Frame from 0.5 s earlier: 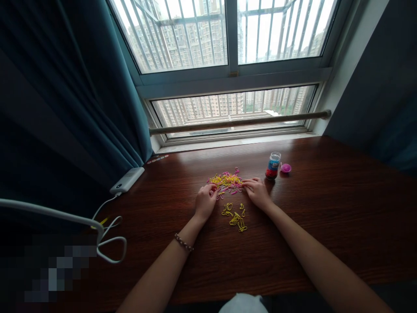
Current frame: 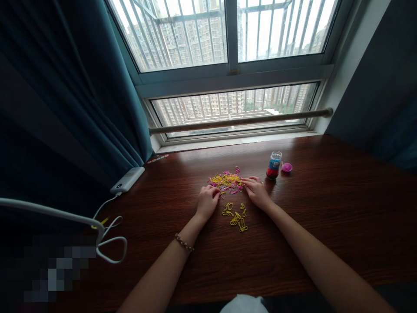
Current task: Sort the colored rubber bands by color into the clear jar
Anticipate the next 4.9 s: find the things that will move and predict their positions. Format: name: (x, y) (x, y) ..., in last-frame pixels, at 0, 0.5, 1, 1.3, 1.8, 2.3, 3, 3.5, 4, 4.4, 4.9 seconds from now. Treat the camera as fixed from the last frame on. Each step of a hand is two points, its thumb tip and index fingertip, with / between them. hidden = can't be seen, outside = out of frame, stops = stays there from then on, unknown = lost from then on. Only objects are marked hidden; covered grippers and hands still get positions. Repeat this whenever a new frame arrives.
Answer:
yellow rubber band: hidden hidden (222, 189) (231, 195) (232, 204) (232, 204) (232, 204) (232, 204) (232, 204) hidden hidden
yellow rubber band: hidden hidden hidden (244, 181) (237, 197) hidden hidden hidden hidden hidden hidden
yellow rubber band: hidden hidden hidden hidden hidden hidden hidden (213, 185) (223, 189) hidden hidden
left hand: (219, 192)/(221, 193) (219, 192)/(219, 192) (224, 191)/(225, 191) (231, 198)/(233, 194) (212, 185)/(213, 184) (213, 189)/(217, 186) (215, 188)/(218, 185) (214, 185)/(213, 186) (221, 189)/(221, 199) (214, 186)/(216, 203) (212, 185)/(216, 196)
right hand: (245, 186)/(239, 183) (245, 186)/(239, 184) (246, 185)/(240, 183) (249, 183)/(243, 179) (243, 186)/(238, 195) (243, 184)/(240, 186) (245, 183)/(240, 184) (248, 183)/(243, 183) (248, 184)/(244, 182) (247, 181)/(245, 181) (237, 194)/(233, 200)

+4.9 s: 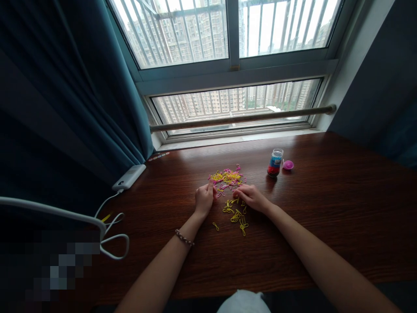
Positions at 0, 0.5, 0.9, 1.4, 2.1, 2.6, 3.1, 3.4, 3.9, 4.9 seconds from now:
left hand: (213, 182)/(217, 193) (214, 184)/(216, 182) (217, 188)/(220, 188) (217, 189)/(218, 188) (216, 186)/(217, 185) (234, 198)/(237, 193) (208, 180)/(209, 178) (211, 184)/(214, 180) (214, 183)/(216, 176) (234, 202)/(227, 212)
right hand: (237, 192)/(234, 198) (244, 183)/(239, 182) (246, 180)/(241, 181) (244, 181)/(243, 181) (248, 176)/(245, 180) (248, 183)/(242, 182) (249, 185)/(240, 182) (249, 184)/(243, 173) (253, 179)/(249, 176) (242, 183)/(237, 180)

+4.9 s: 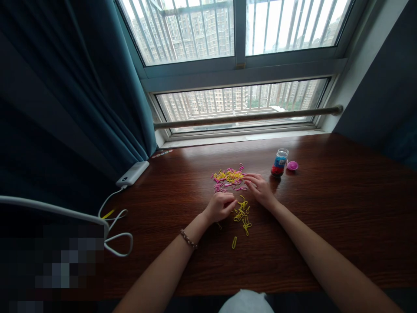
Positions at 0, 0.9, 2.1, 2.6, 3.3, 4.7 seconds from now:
yellow rubber band: hidden hidden (253, 180) (249, 190) hidden hidden
left hand: (238, 202)/(230, 211) (213, 179)/(216, 182) unknown
right hand: (246, 182)/(241, 180) (244, 186)/(240, 177) (254, 176)/(253, 182) (249, 180)/(250, 196) (242, 188)/(235, 187) (237, 194)/(235, 199)

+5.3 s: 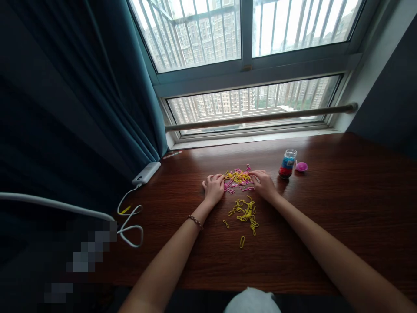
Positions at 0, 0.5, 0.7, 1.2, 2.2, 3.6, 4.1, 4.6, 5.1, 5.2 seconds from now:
yellow rubber band: hidden (223, 178) (225, 178) (248, 199) hidden hidden hidden hidden hidden hidden
left hand: (224, 181)/(227, 178) (221, 180)/(222, 178) (224, 180)/(225, 178) (246, 200)/(238, 209) (222, 178)/(227, 178) (225, 182)/(226, 181) (225, 185)/(228, 180) (226, 184)/(223, 178) (229, 185)/(230, 182) (229, 185)/(230, 183)
right hand: (251, 177)/(247, 176) (250, 180)/(244, 177) (253, 177)/(249, 175) (255, 173)/(255, 172) (251, 176)/(248, 183) (251, 177)/(246, 176) (246, 186)/(245, 185) (248, 179)/(245, 187) (251, 175)/(245, 180) (247, 178)/(242, 179)

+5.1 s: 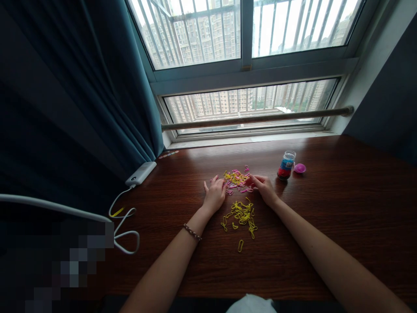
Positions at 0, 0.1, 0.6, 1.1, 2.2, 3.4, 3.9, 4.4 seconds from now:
left hand: (227, 186)/(228, 183) (227, 186)/(228, 184) (216, 179)/(218, 176) (220, 182)/(223, 182) (229, 186)/(230, 182) (219, 180)/(216, 178) stops
right hand: (250, 177)/(244, 181) (246, 179)/(240, 181) (245, 180)/(240, 182) (251, 177)/(253, 200) (250, 175)/(244, 170) (254, 175)/(245, 189) stops

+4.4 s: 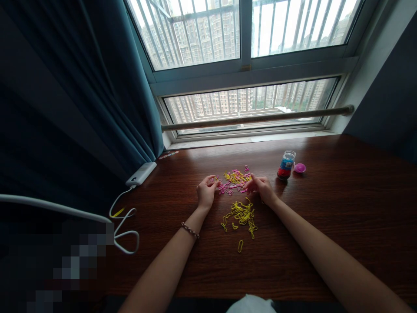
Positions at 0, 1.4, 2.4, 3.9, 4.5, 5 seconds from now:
left hand: (220, 182)/(216, 176) (232, 186)/(231, 176) (231, 187)/(231, 179) (227, 184)/(228, 182) (229, 180)/(230, 176) (221, 177)/(223, 176)
right hand: (254, 174)/(245, 187) (245, 180)/(239, 175) (245, 180)/(243, 196) (264, 168)/(257, 175) (256, 172)/(251, 177) (252, 175)/(249, 180)

